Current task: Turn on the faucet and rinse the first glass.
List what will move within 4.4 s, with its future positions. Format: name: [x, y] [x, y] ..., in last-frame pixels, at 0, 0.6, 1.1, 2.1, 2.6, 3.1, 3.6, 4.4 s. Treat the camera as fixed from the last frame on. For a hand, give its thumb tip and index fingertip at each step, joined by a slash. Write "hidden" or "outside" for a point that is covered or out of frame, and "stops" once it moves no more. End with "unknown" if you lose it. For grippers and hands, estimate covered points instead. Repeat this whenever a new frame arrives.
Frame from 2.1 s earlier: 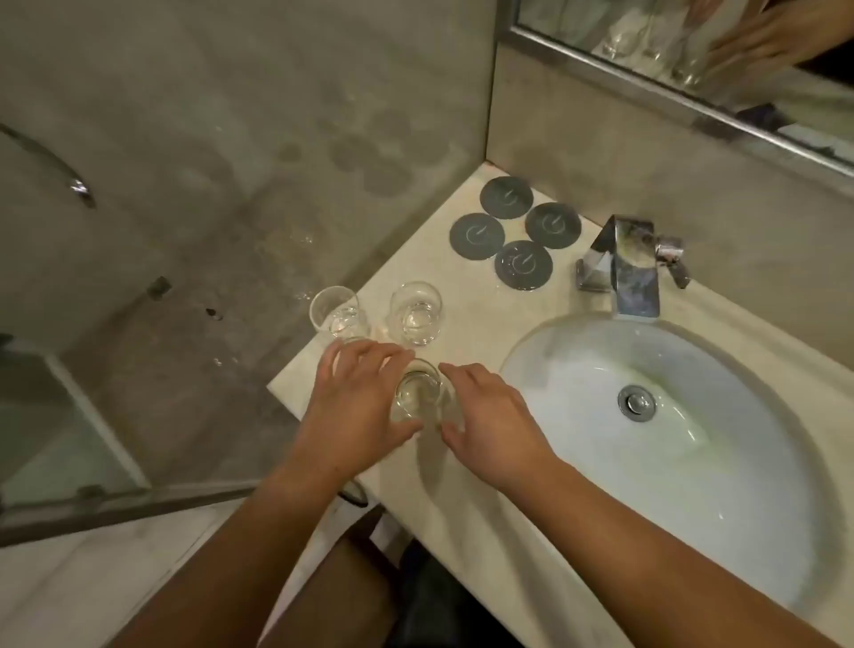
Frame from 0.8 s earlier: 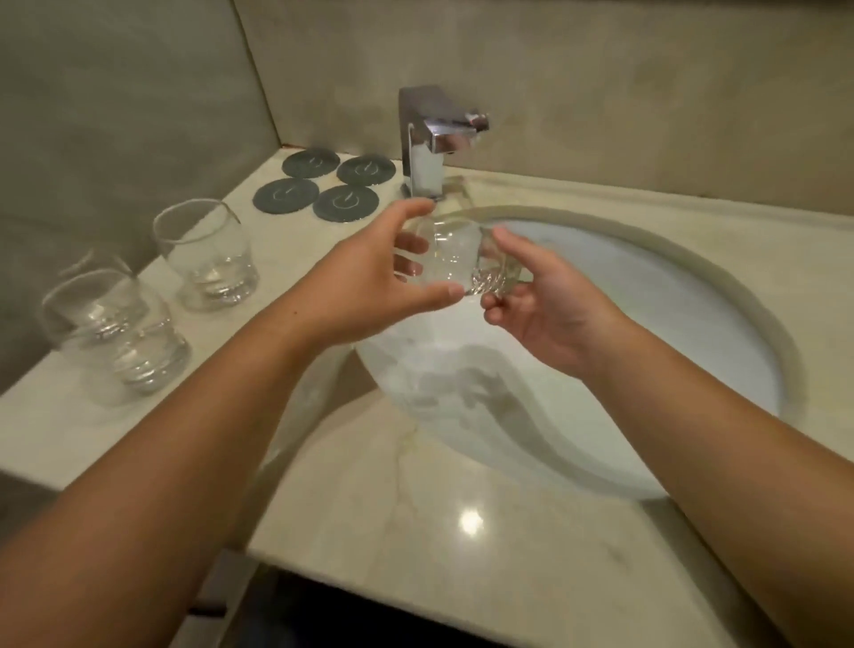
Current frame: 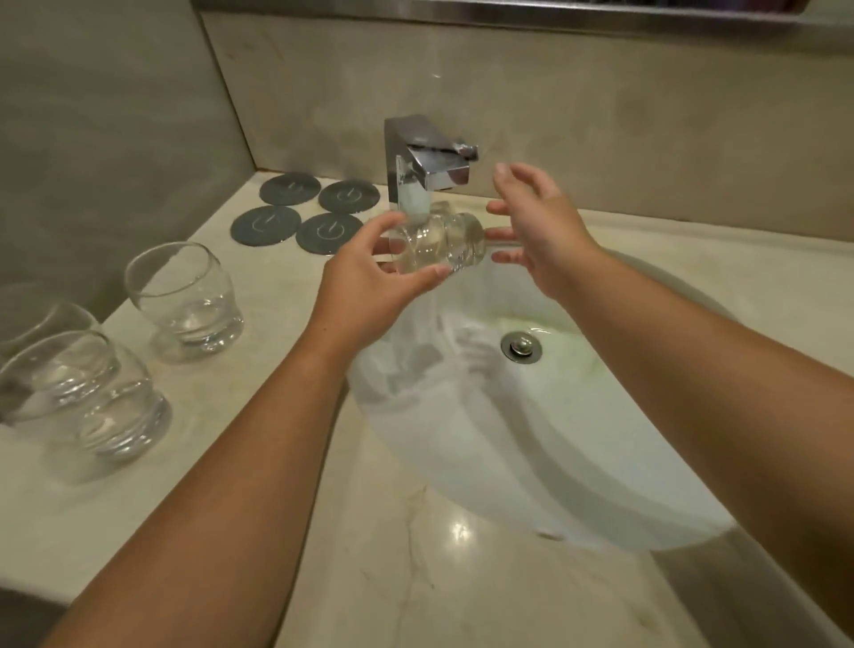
clear glass tumbler: [442, 242] [429, 244] [429, 244] [456, 255] [455, 245] [454, 241] [438, 245] [453, 252]
left hand: [448, 264]/[409, 211] [435, 264]/[396, 215] [436, 265]/[395, 217] [453, 261]/[434, 239] [449, 259]/[429, 215] [441, 256]/[424, 236] [443, 282]/[427, 246] [453, 267]/[425, 222]
right hand: [496, 164]/[501, 168] [464, 144]/[451, 162] [477, 146]/[459, 153] [475, 252]/[464, 247] [478, 229]/[462, 243] [467, 239]/[467, 231] [422, 259]/[436, 224] [479, 225]/[455, 241]

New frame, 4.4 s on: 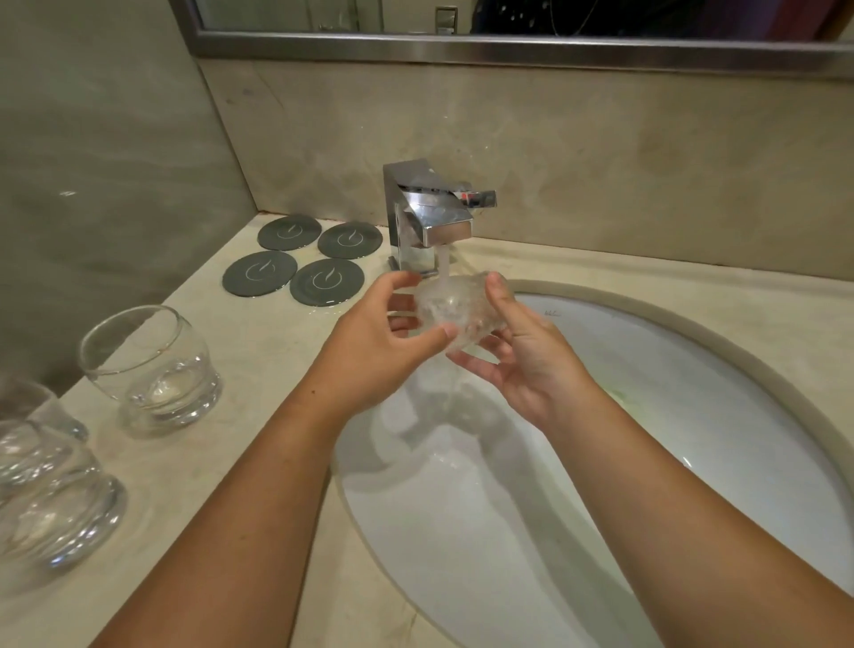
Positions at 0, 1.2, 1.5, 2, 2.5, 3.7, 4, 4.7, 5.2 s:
clear glass tumbler: [456, 307] [448, 296] stops
left hand: [456, 326]/[426, 274] [455, 298]/[421, 262] [455, 322]/[426, 259] [464, 314]/[419, 260] [446, 304]/[427, 263] [450, 307]/[423, 261] [447, 298]/[421, 264] [454, 307]/[426, 265] [436, 295]/[398, 242]
right hand: [486, 279]/[460, 294] [474, 281]/[462, 281] [489, 270]/[464, 284] [482, 275]/[472, 282] [471, 288]/[467, 257] [481, 273]/[462, 282] [469, 285]/[467, 263] [468, 287]/[472, 260] [469, 285]/[456, 291]

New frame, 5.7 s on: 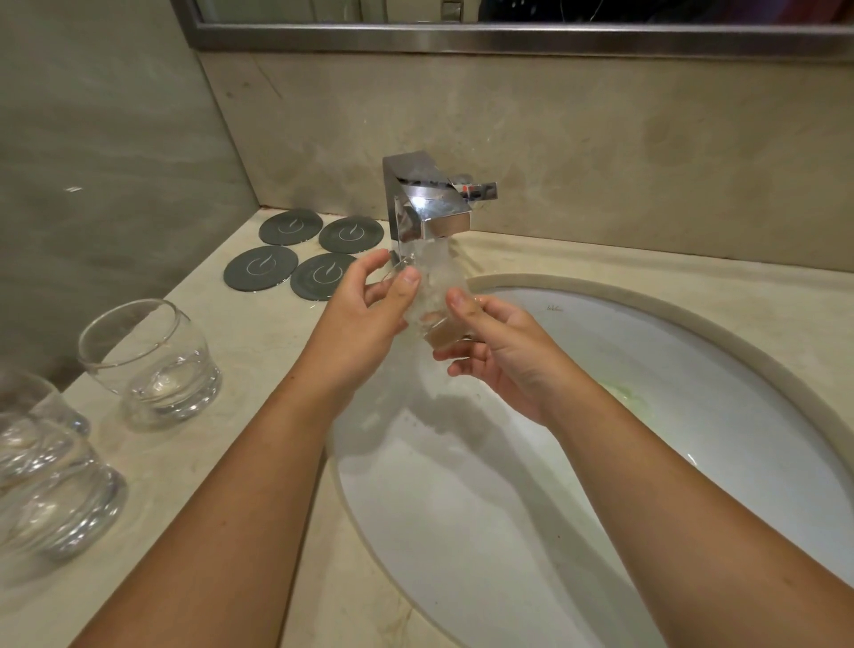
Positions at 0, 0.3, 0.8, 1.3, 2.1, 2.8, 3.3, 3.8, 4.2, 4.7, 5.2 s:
clear glass tumbler: [435, 297] [435, 296] [439, 294] [434, 289] [436, 287] [435, 294] [437, 289] [442, 292] [441, 305] [447, 315] [463, 304]
left hand: [422, 269]/[394, 252] [432, 283]/[395, 252] [435, 274]/[395, 249] [435, 284]/[392, 249] [438, 290]/[401, 252] [439, 297]/[412, 256] [438, 294]/[417, 257] [457, 299]/[417, 249] [457, 304]/[410, 249] [467, 330]/[419, 266] [471, 346]/[438, 286]
right hand: [451, 294]/[442, 311] [449, 289]/[430, 319] [459, 284]/[428, 315] [457, 287]/[432, 290] [464, 276]/[431, 288] [455, 285]/[447, 270] [461, 284]/[465, 252] [456, 282]/[460, 251] [460, 284]/[462, 266] [453, 286]/[445, 309] [443, 301]/[495, 247]

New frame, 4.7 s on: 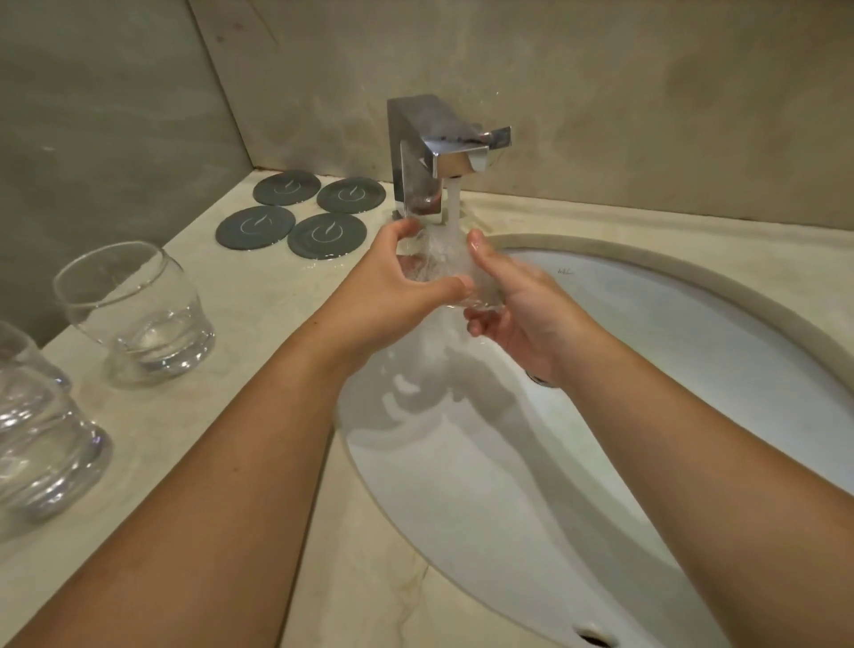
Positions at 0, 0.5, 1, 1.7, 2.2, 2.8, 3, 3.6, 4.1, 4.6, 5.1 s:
clear glass tumbler: [456, 271] [474, 259] [461, 285] [450, 295] [448, 293] [437, 293] [447, 294] [459, 287] [465, 273] [469, 275] [477, 280]
left hand: [480, 282]/[426, 221] [483, 302]/[446, 243] [491, 282]/[438, 216] [490, 301]/[433, 227] [475, 283]/[430, 208] [482, 277]/[421, 210] [463, 281]/[426, 203] [484, 273]/[438, 208] [479, 262]/[434, 207] [486, 279]/[442, 210] [480, 281]/[443, 213]
right hand: [464, 238]/[452, 268] [455, 250]/[508, 198] [485, 265]/[456, 290] [479, 226]/[426, 303] [468, 242]/[423, 301] [450, 234]/[413, 288] [459, 229]/[422, 272] [486, 239]/[433, 287] [469, 248]/[464, 237] [488, 234]/[471, 247] [512, 224]/[464, 303]

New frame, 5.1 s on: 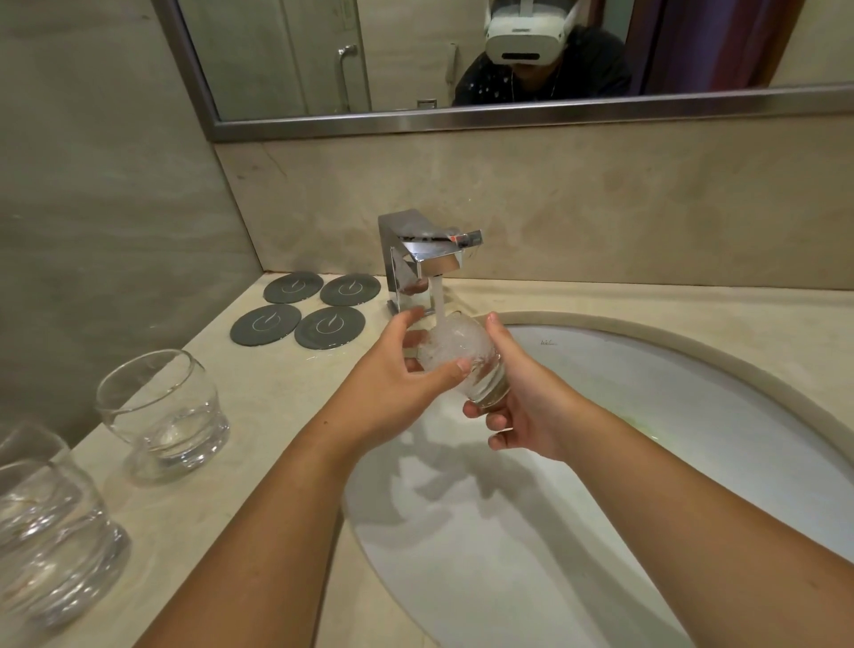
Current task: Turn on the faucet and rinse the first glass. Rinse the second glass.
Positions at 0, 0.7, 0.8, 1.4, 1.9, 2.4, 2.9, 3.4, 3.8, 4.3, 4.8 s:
clear glass tumbler: [466, 358] [454, 346] [454, 347] [463, 342] [460, 332] [482, 352] [571, 417] [609, 443] [630, 446] stops
left hand: [467, 360]/[431, 303] [461, 342]/[416, 292] [466, 350]/[422, 287] [471, 363]/[428, 310] [465, 355]/[422, 308] [489, 383]/[456, 336] [604, 401]/[550, 344] [642, 459]/[604, 386] [656, 467]/[622, 397] [623, 452]/[583, 373] [258, 604]/[227, 461]
right hand: [490, 308]/[456, 380] [457, 318]/[451, 319] [469, 308]/[448, 324] [465, 311]/[479, 313] [466, 300]/[490, 301] [474, 311]/[503, 298] [602, 373]/[582, 394] [671, 352]/[655, 359] [695, 349]/[673, 344] [642, 344]/[618, 342] [220, 490]/[243, 398]

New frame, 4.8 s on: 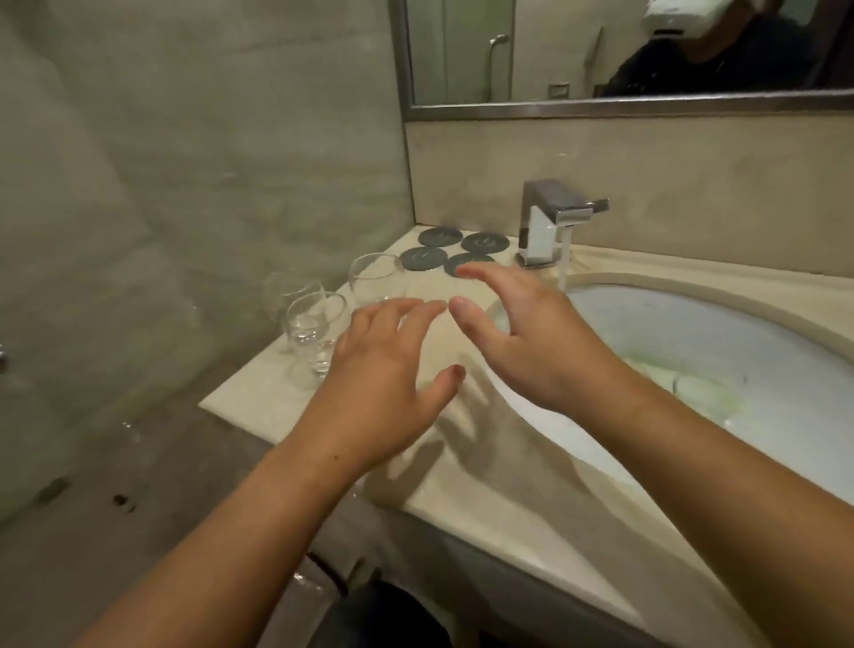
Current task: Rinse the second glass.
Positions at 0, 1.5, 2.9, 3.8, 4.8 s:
clear glass tumbler: [320, 331] [371, 321] [557, 283] [557, 285] [568, 282]
left hand: [459, 366]/[443, 300] [394, 318]/[340, 293] [542, 294]/[527, 263] [567, 302]/[536, 268] [568, 282]/[543, 246]
right hand: [455, 299]/[457, 267] [389, 321]/[389, 296] [534, 286]/[567, 263] [571, 263]/[562, 277] [600, 246]/[573, 282]

